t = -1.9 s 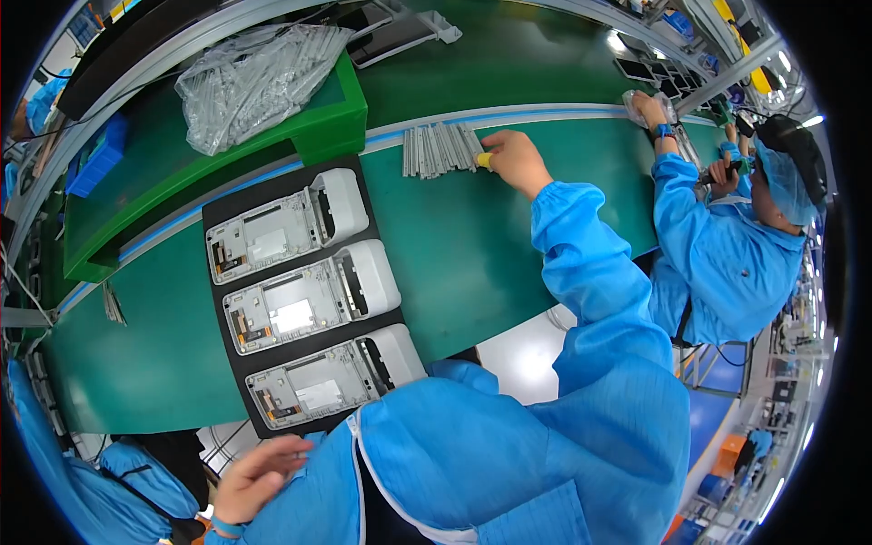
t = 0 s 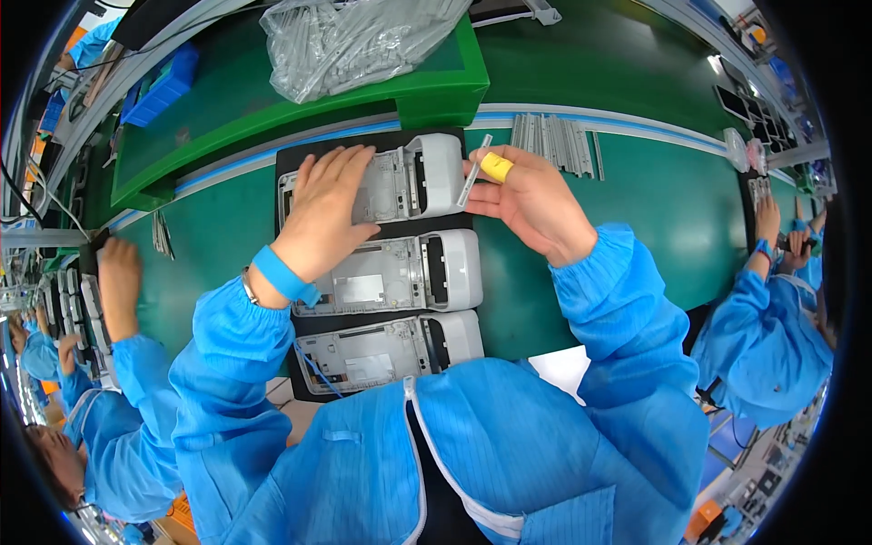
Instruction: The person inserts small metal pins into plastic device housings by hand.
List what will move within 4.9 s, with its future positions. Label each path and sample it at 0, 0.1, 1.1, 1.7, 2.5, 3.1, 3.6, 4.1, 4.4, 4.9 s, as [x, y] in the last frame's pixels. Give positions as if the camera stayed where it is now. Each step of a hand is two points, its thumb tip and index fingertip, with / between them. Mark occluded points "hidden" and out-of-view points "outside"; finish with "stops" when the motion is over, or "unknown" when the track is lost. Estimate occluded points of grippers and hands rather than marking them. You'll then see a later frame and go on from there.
thin grey metal pin: [474, 170] [479, 175] [428, 193] hidden hidden hidden hidden hidden hidden hidden
thin grey metal pin: [598, 155] [598, 155] [598, 155] [598, 155] [603, 146] [551, 244] [495, 268] [442, 276] [432, 273] hidden
right hand: [480, 156]/[465, 161] [489, 158]/[473, 160] [432, 183]/[428, 174] [423, 192]/[429, 179] [612, 159]/[612, 147] [569, 255]/[555, 230] [498, 259]/[488, 239] [461, 250]/[451, 232] [437, 262]/[436, 244] [434, 263]/[438, 247]

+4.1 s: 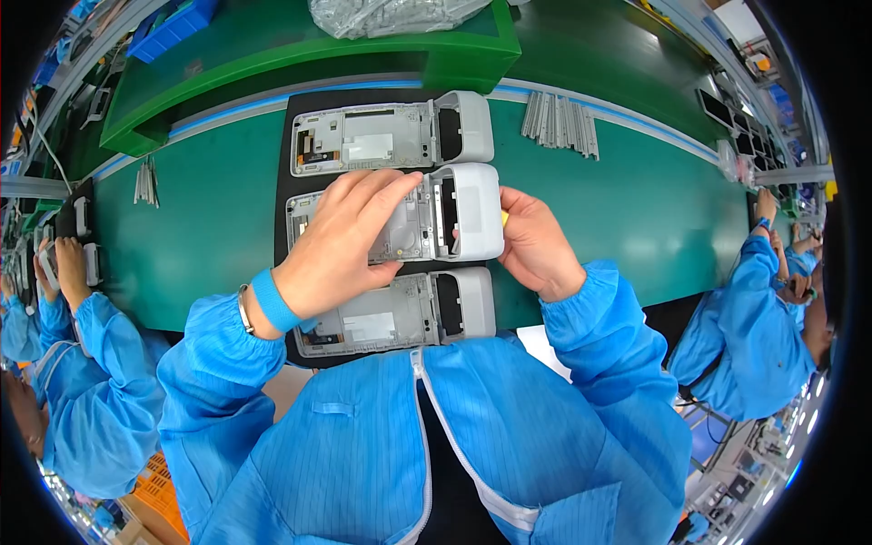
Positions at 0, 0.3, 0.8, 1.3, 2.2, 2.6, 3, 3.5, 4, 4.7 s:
thin grey metal pin: hidden hidden hidden hidden [615, 147] [490, 262] [471, 261] [491, 277] [437, 306] hidden
left hand: [386, 261]/[421, 178] [387, 265]/[425, 185] [390, 267]/[424, 186] [383, 264]/[418, 197] [351, 273]/[361, 204] [432, 301]/[432, 249] [441, 307]/[438, 270] [387, 345]/[404, 275] [385, 348]/[399, 278] [386, 350]/[398, 281]
right hand: [475, 208]/[464, 191] [454, 217]/[451, 201] [450, 217]/[452, 203] [602, 158]/[605, 144] [614, 166]/[619, 152] [529, 255]/[521, 238] [489, 258]/[485, 244] [486, 286]/[482, 270] [450, 304]/[445, 282] [441, 312]/[448, 289]

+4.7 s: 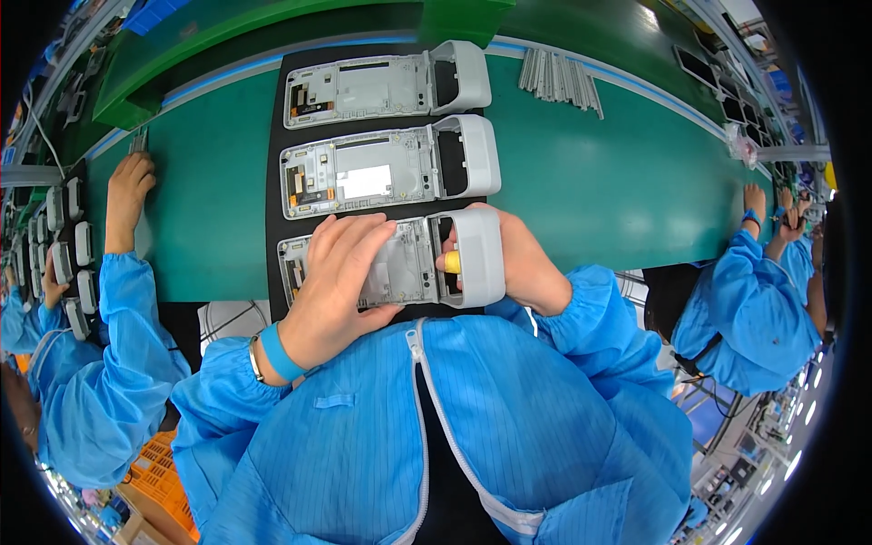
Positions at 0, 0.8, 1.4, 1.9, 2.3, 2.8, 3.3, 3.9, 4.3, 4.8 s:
black foam tray: [376, 172] [376, 172] [347, 207] [329, 215] [401, 231] [642, 163] [655, 158] [748, 202] stops
grey plastic device housing: [387, 86] [387, 86] [386, 110] [369, 153] [465, 176] [689, 173] [685, 175] [760, 212] stops
grey plastic device housing: [390, 166] [390, 166] [363, 198] [327, 222] [401, 239] [648, 165] [656, 163] [752, 212] stops
grey plastic device housing: [391, 263] [388, 254] [341, 276] [279, 286] [318, 294] [593, 148] [618, 145] [702, 182] [741, 206] [741, 206]
left hand: [383, 307]/[395, 224] [281, 345]/[244, 322] [315, 326]/[308, 303] [246, 301]/[243, 295] [272, 301]/[263, 275] [606, 161]/[609, 141] [632, 140]/[631, 131] [657, 186]/[657, 179] [569, 195]/[564, 184] [537, 201]/[539, 185]
right hand: [442, 261]/[448, 237] [513, 233]/[501, 200] [510, 78]/[489, 68] [404, 126]/[402, 119] [497, 156]/[487, 145] [716, 207]/[713, 195] [707, 194]/[702, 189] [741, 187]/[751, 172] [650, 165]/[651, 157] [638, 167]/[638, 161]

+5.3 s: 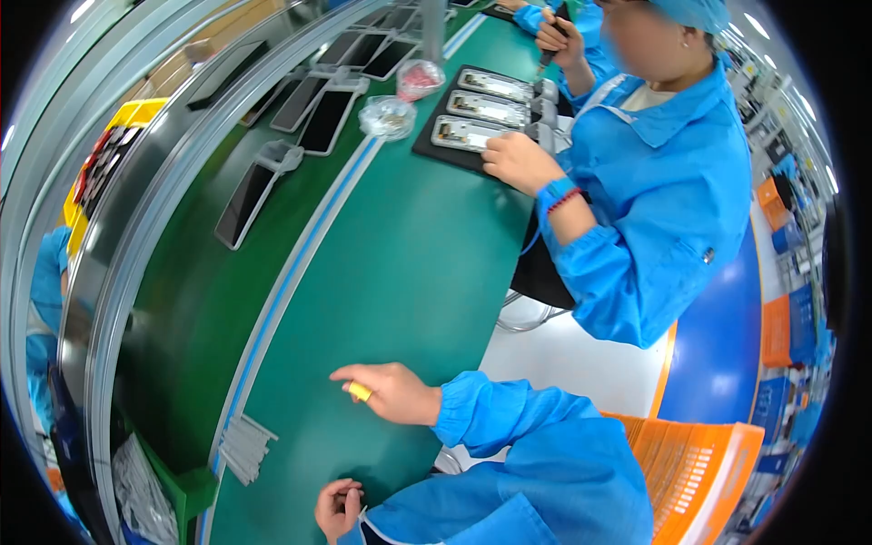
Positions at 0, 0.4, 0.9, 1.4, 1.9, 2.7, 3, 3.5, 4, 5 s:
left hand: [347, 490]/[341, 480] [326, 523]/[321, 512] [319, 536]/[311, 528] [318, 540]/[313, 535] [327, 536]/[322, 530] [335, 538]/[329, 532] [338, 541]/[332, 535] [336, 539]/[338, 538] [340, 530]/[342, 528] [341, 542]/[337, 538]
right hand: [349, 390]/[338, 379] [348, 386]/[339, 375] [353, 386]/[343, 378] [354, 393]/[345, 385] [329, 267]/[320, 262] [407, 39]/[411, 36] [416, 38]/[419, 33] [458, 56]/[462, 60] [458, 66]/[451, 64] [439, 76]/[434, 73]

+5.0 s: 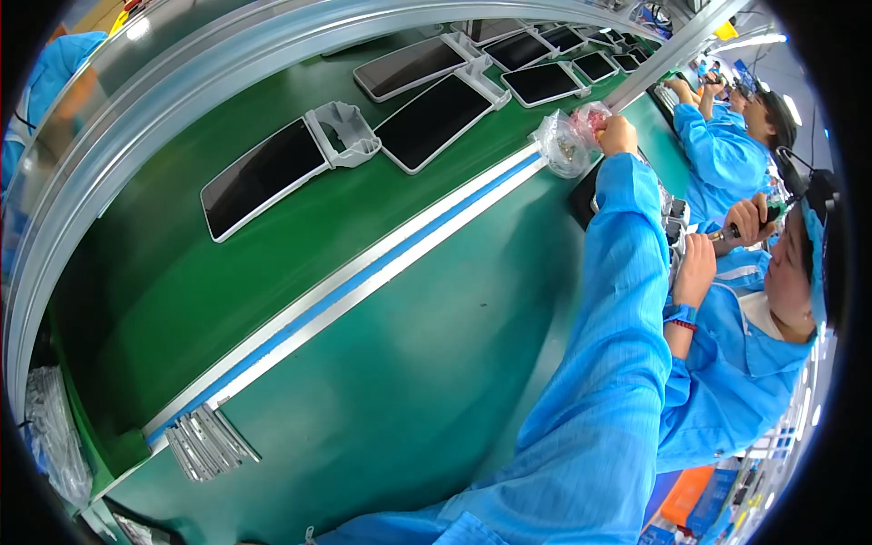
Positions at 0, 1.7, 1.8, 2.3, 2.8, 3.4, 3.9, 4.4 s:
grey plastic device housing: outside outside outside outside outside outside [201, 543] outside
left hand: outside/[251, 541] outside outside outside outside outside outside outside
right hand: [602, 129]/[598, 122] [307, 431]/[295, 412] [307, 419]/[287, 411] [313, 403]/[285, 399] [343, 342]/[335, 325] outside outside [258, 473]/[254, 466]

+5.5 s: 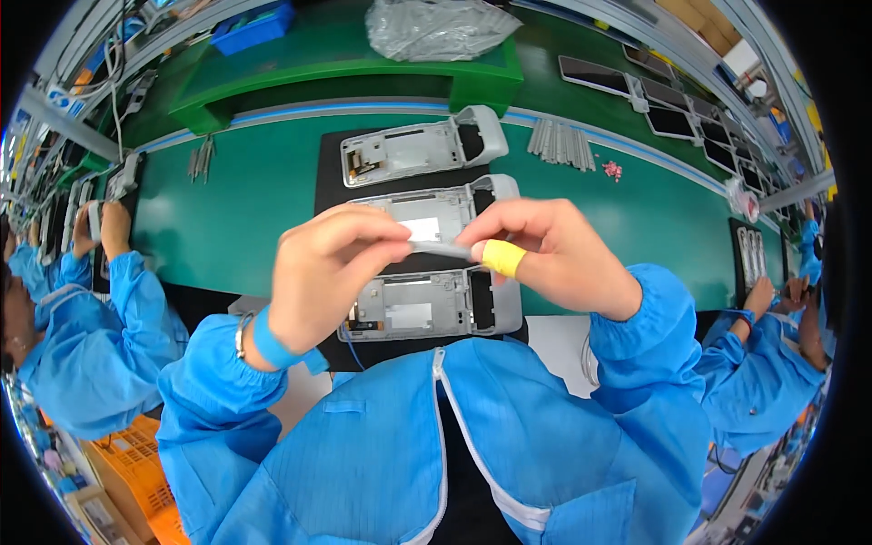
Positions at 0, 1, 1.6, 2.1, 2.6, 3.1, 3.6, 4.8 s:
thin grey metal pin: [440, 249] [507, 157] [458, 174] hidden hidden hidden hidden hidden
thin grey metal pin: hidden hidden hidden hidden hidden hidden [588, 159] [503, 236]
left hand: [398, 249]/[403, 237] [421, 174]/[433, 110] [422, 180]/[443, 108] [424, 182]/[446, 113] [421, 183]/[446, 121] [393, 188]/[410, 131] [372, 221]/[390, 179] [460, 268]/[493, 243]
right hand: [480, 254]/[462, 250] [516, 137]/[514, 135] [480, 146]/[472, 146] [465, 148]/[465, 148] [506, 167]/[505, 157] [594, 172]/[599, 156] [590, 169]/[594, 163] [519, 220]/[510, 219]

